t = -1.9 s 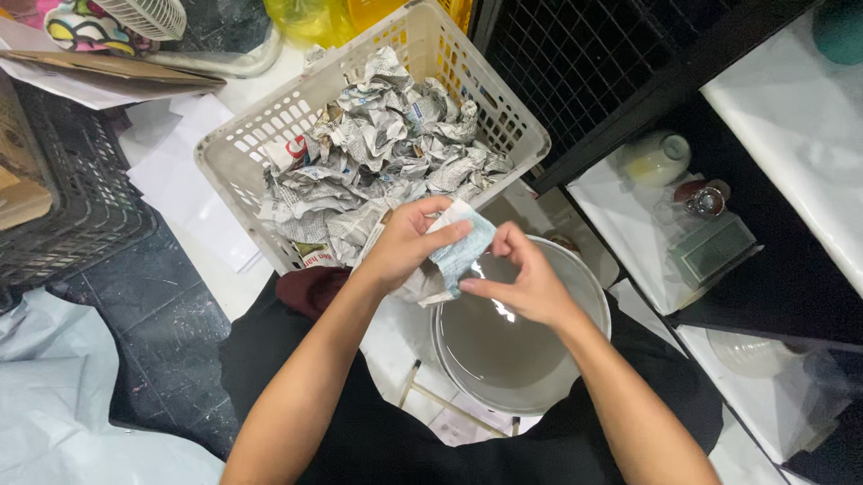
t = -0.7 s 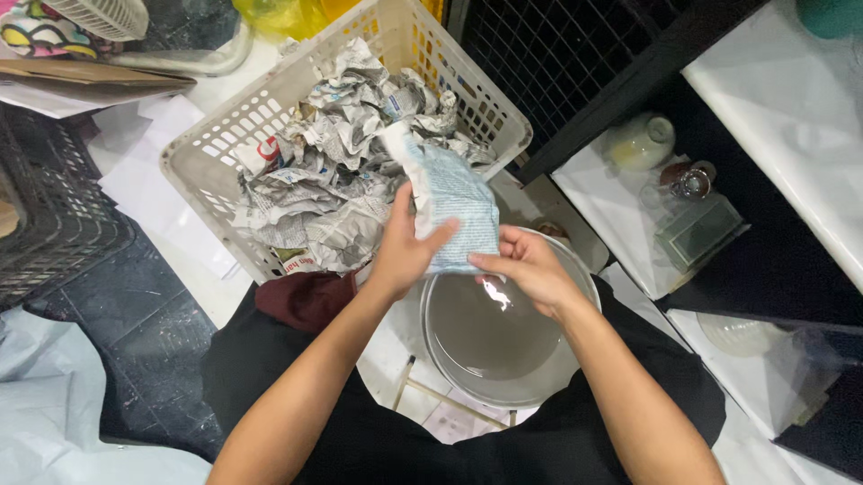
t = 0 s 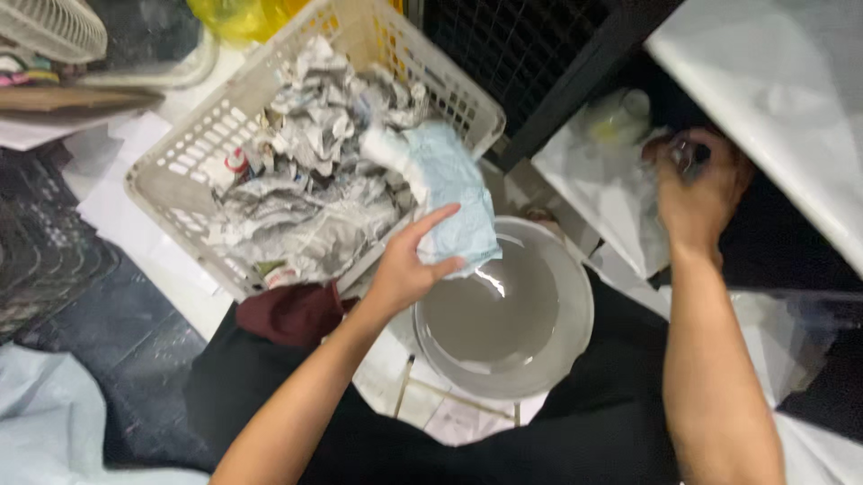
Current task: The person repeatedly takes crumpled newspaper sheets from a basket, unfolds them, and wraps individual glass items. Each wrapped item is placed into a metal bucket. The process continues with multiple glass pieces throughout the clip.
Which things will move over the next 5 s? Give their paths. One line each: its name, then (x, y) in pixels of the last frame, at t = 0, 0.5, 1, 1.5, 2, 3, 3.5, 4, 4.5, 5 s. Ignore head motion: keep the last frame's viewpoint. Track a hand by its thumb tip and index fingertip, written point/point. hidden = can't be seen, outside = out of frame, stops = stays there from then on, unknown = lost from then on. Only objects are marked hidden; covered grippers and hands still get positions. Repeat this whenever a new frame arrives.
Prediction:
blue-printed newspaper sheet: (446, 195) (442, 202) (454, 194) (458, 164) (429, 176) (432, 189) (416, 224) (440, 274) (446, 273) (453, 281)
small clear glass vase: (689, 158) (674, 171) (478, 239) (451, 249) (453, 247) (463, 255) (468, 259) (481, 261) (477, 270) (451, 256)
left hand: (462, 261)/(457, 208) (459, 257)/(448, 197) (464, 277)/(455, 199) (448, 258)/(430, 192) (438, 247)/(442, 231) (439, 239)/(450, 232) (437, 237)/(451, 233) (474, 291)/(475, 266) (469, 281)/(471, 306) (482, 297)/(484, 292)
right hand: (660, 156)/(688, 139) (650, 169)/(672, 156) (494, 249)/(499, 229) (488, 253)/(479, 200) (483, 249)/(474, 233) (480, 265)/(469, 235) (481, 274)/(477, 251) (495, 230)/(487, 249) (501, 296)/(471, 250) (465, 267)/(464, 264)

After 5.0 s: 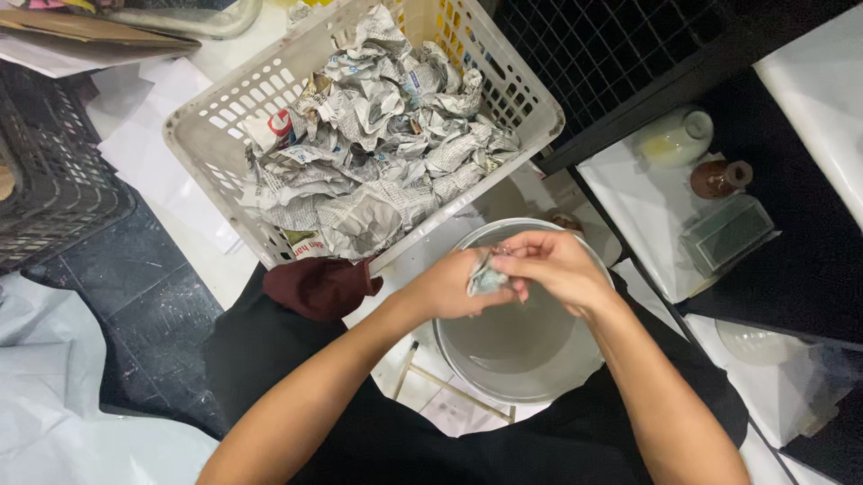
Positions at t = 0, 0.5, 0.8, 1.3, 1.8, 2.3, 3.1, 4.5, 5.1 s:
blue-printed newspaper sheet: (485, 276) (464, 282) (470, 279) (490, 267) (487, 257) (497, 218) hidden hidden hidden
white crumpled newspaper sheet: hidden hidden hidden hidden hidden hidden hidden (450, 210) (480, 188)
left hand: (516, 298)/(517, 292) (510, 290)/(486, 296) (503, 289)/(498, 296) (508, 273)/(486, 243) (502, 238)/(514, 236) (492, 228)/(493, 206) (460, 176)/(459, 167) (422, 185)/(418, 198) (448, 191)/(447, 168)
right hand: (500, 263)/(497, 260) (499, 264)/(488, 221) (489, 259)/(480, 237) (489, 245)/(475, 232) (506, 247)/(505, 228) (517, 188)/(509, 184) (484, 245)/(469, 218) (485, 236)/(502, 165) (528, 190)/(522, 148)

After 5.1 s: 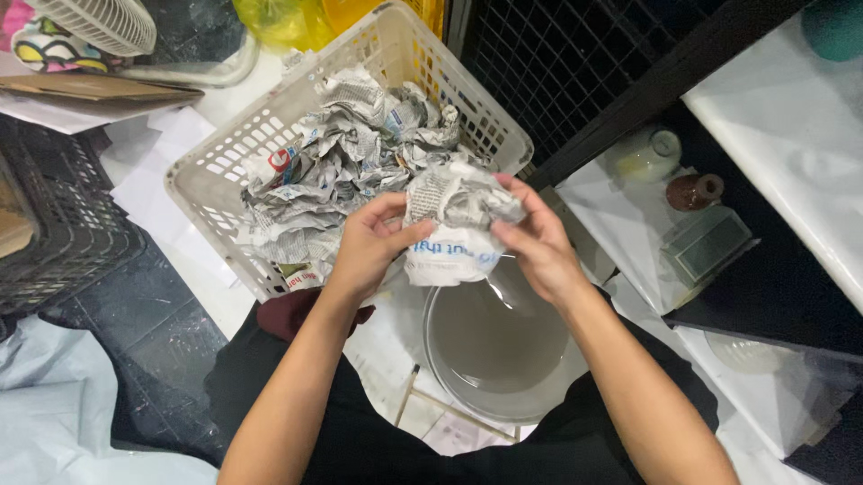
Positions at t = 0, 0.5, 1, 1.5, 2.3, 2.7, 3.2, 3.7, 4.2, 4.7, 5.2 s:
white crumpled newspaper sheet: (456, 222) (471, 169) (418, 183) (432, 236) (458, 185) (472, 180) (438, 163) (422, 177) (478, 227) (492, 243) (489, 233)
small brown ceramic vase: (692, 191) (692, 191) (692, 191) (692, 191) (692, 191) (692, 191) (692, 191) (692, 191) (692, 191) (692, 191) (666, 204)
left hand: (427, 226)/(426, 205) (394, 212)/(396, 204) (439, 258)/(443, 244) (439, 235)/(442, 219) (369, 183)/(360, 150) (414, 232)/(414, 189) (408, 224)/(410, 211) (450, 250)/(441, 267) (473, 307)/(501, 297) (472, 278)/(467, 264) (480, 290)/(477, 265)
right hand: (498, 224)/(494, 184) (510, 210)/(519, 198) (478, 253)/(500, 178) (466, 263)/(470, 216) (503, 230)/(525, 189) (500, 222)/(497, 201) (502, 247)/(504, 218) (525, 256)/(534, 227) (567, 228)/(589, 200) (653, 189)/(719, 160) (654, 204)/(678, 198)

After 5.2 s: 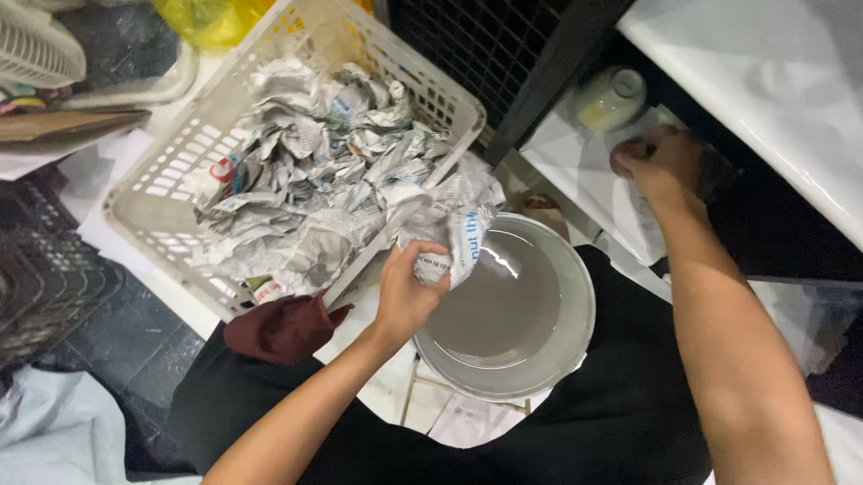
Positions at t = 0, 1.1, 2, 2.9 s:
white crumpled newspaper sheet: (448, 216) (427, 239) (437, 250) (447, 231)
small brown ceramic vase: (630, 156) (455, 254) (425, 279) (404, 259)
left hand: (449, 275)/(441, 251) (413, 260)/(396, 215) (426, 261)/(441, 234) (422, 260)/(407, 234)
right hand: (620, 158)/(644, 147) (486, 243)/(473, 227) (456, 284)/(468, 231) (478, 285)/(457, 243)

